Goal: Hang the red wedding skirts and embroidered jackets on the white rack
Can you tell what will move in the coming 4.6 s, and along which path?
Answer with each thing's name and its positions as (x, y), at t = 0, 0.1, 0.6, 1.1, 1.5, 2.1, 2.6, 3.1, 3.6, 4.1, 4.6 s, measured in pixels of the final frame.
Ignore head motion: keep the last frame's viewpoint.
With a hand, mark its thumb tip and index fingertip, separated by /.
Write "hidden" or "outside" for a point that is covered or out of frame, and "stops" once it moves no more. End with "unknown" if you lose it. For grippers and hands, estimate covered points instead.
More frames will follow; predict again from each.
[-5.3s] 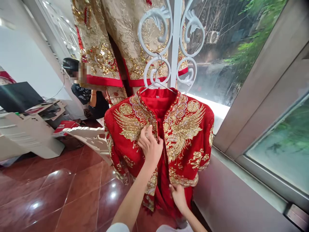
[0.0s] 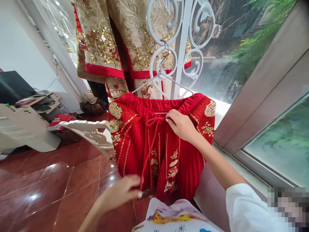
left hand: (142, 189)/(143, 180) (146, 154)/(148, 146) (162, 121)/(161, 123) (161, 121)/(162, 120) (162, 120)/(162, 120) (160, 124)/(159, 124) (157, 144)/(152, 155) (163, 139)/(163, 136) (157, 135)/(159, 135) (158, 130)/(158, 129) (158, 131)/(158, 131)
right hand: (168, 119)/(165, 120) (168, 118)/(165, 120) (168, 117)/(166, 120) (167, 117)/(166, 120) (168, 117)/(166, 120) (168, 118)/(166, 119) (173, 117)/(172, 120) (195, 131)/(187, 135) (164, 133)/(159, 133) (168, 129)/(166, 129) (170, 136)/(168, 134)

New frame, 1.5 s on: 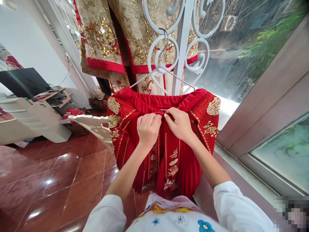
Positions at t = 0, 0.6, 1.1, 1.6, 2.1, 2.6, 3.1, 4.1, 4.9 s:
left hand: (160, 117)/(160, 117) (158, 121)/(157, 121) (154, 142)/(148, 153) (159, 138)/(159, 134) (153, 133)/(156, 133) (154, 127)/(155, 127) (154, 129)/(154, 129) (149, 139)/(151, 144) (149, 143)/(155, 144)
right hand: (166, 115)/(164, 118) (166, 115)/(164, 117) (171, 115)/(170, 118) (192, 130)/(185, 134) (159, 131)/(155, 131) (164, 127)/(162, 127) (166, 134)/(164, 132) (161, 141)/(159, 143) (167, 174)/(173, 170)

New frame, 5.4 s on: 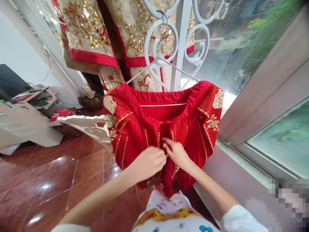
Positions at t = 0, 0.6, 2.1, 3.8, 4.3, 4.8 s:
red pleated skirt with gold motifs: (163, 135) (163, 137) (166, 150) hidden hidden hidden
left hand: (161, 162)/(161, 162) (154, 127)/(153, 132) (100, 123)/(104, 123) unknown
right hand: (167, 148)/(162, 147) (161, 138)/(161, 144) (223, 79)/(217, 80) unknown

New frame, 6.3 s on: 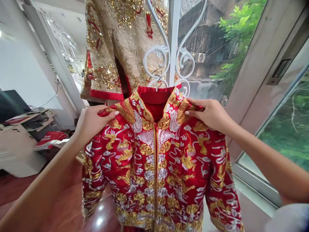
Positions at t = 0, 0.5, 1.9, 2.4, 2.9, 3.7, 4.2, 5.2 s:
white wire hanger: hidden (191, 119) (210, 117) (212, 124) stops
red zip jacket with gold and silver embroidery: (155, 164) (144, 151) (159, 148) (158, 146) (161, 147) (153, 146) (151, 134) (152, 133)
red skirt with gold and silver panels: hidden (142, 203) (174, 206) stops
red and black hanger: (155, 98) (152, 105) (157, 105) stops
left hand: (117, 112)/(112, 114) (115, 116)/(107, 115) (157, 139)/(153, 136) (159, 133)/(158, 135) (163, 147)/(164, 154) (175, 209)/(174, 219) (167, 204)/(166, 209) (162, 196)/(155, 191)
right hand: (186, 111)/(184, 99) (180, 113)/(180, 117) (218, 115)/(222, 119) unknown

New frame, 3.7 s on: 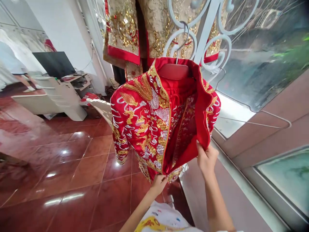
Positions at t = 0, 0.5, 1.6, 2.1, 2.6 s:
red zip jacket with gold and silver embroidery: (162, 122) (163, 111) (165, 110) (164, 111) (161, 114)
left hand: (167, 178)/(164, 184) (161, 172)/(160, 175) (160, 165)/(155, 159) (161, 169)/(160, 169) (136, 159)/(124, 150)
right hand: (198, 143)/(201, 153) (174, 148)/(176, 157) (176, 140)/(177, 148) (168, 170)/(167, 171) (192, 157)/(206, 156)

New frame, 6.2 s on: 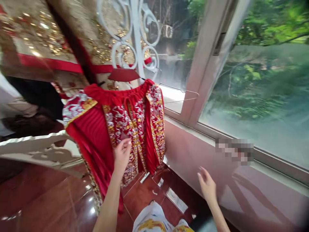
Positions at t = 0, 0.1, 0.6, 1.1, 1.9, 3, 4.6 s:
red skirt with gold and silver panels: (121, 132) (121, 132) (126, 128) (136, 121) (134, 128) (137, 124) (144, 139)
left hand: (130, 143)/(130, 140) (130, 129)/(129, 125) (122, 107)/(120, 106) (129, 112)/(129, 109) (144, 165)/(137, 161) (118, 112)/(117, 115) (86, 134)/(94, 134)

